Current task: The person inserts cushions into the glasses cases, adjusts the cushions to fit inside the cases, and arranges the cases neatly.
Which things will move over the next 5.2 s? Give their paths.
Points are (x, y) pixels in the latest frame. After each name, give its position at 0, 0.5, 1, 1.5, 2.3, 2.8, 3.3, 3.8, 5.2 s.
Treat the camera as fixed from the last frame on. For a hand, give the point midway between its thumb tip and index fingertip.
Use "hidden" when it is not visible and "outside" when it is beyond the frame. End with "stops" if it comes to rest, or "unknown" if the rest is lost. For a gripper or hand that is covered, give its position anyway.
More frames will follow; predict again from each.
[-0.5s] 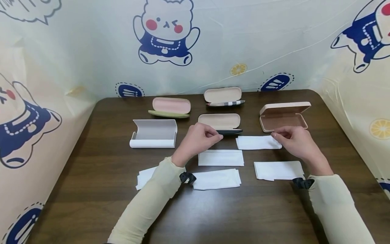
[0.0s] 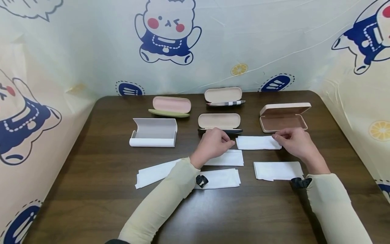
folded white cloth: (258, 142) (258, 142) (259, 142) (259, 142) (262, 142) (267, 140) (276, 133) (286, 124) (286, 122)
left hand: (227, 145) (230, 147) (232, 144) (234, 145) (237, 145) (243, 139) (250, 130) (262, 122) (262, 119)
right hand: (269, 137) (271, 139) (271, 142) (270, 144) (272, 141) (278, 138) (289, 130) (299, 123) (296, 119)

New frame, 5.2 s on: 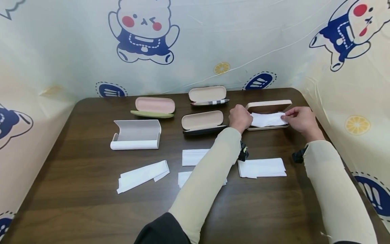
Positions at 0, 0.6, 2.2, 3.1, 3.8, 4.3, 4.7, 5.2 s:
left hand: (245, 117) (243, 117) (248, 111) (245, 109) (246, 113) (248, 120) (248, 124) (248, 125)
right hand: (278, 117) (278, 117) (289, 104) (283, 103) (282, 108) (283, 112) (283, 119) (287, 119)

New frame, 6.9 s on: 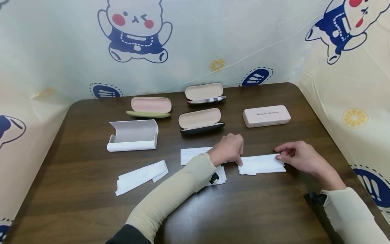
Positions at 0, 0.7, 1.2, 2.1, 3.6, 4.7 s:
folded white cloth: (261, 164) (261, 165) (263, 159) (240, 136) (200, 120) (202, 131)
left hand: (235, 162) (236, 160) (239, 155) (215, 135) (177, 120) (179, 132)
right hand: (271, 155) (275, 161) (277, 155) (252, 131) (211, 114) (212, 125)

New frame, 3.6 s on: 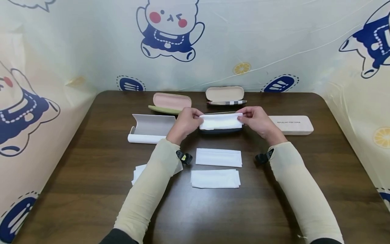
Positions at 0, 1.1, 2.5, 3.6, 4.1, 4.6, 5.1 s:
folded white cloth: (221, 121) (221, 133) (221, 133) hidden hidden hidden hidden
left hand: (197, 119) (199, 131) (201, 131) (202, 127) (201, 132) (200, 136) (196, 138)
right hand: (232, 117) (232, 127) (234, 129) (233, 129) (234, 133) (234, 137) (236, 138)

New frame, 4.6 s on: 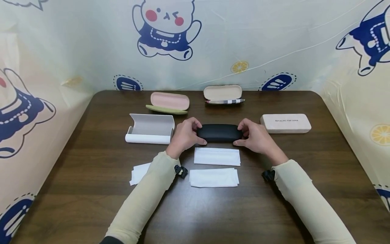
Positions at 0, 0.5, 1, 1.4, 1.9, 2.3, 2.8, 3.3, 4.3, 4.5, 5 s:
folded white cloth: (217, 157) (217, 157) (217, 156) (217, 155) (218, 154) (219, 151) (218, 139) (204, 133) (157, 128) (151, 125) (147, 126)
left hand: (198, 136) (194, 137) (192, 151) (193, 154) (193, 151) (195, 149) (191, 137) (177, 131) (131, 123) (125, 121) (121, 121)
right hand: (232, 136) (234, 137) (234, 150) (231, 155) (232, 154) (233, 149) (233, 137) (218, 132) (170, 127) (164, 124) (159, 125)

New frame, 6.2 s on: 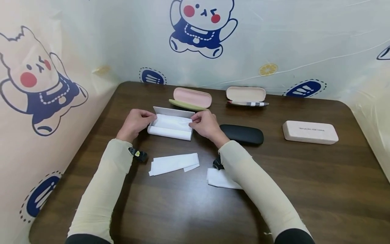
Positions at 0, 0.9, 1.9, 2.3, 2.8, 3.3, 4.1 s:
left hand: (149, 117) (151, 119) (151, 125) (141, 129) (149, 151) (155, 163) (157, 158)
right hand: (184, 122) (182, 125) (182, 133) (185, 136) (186, 148) (188, 157) (191, 156)

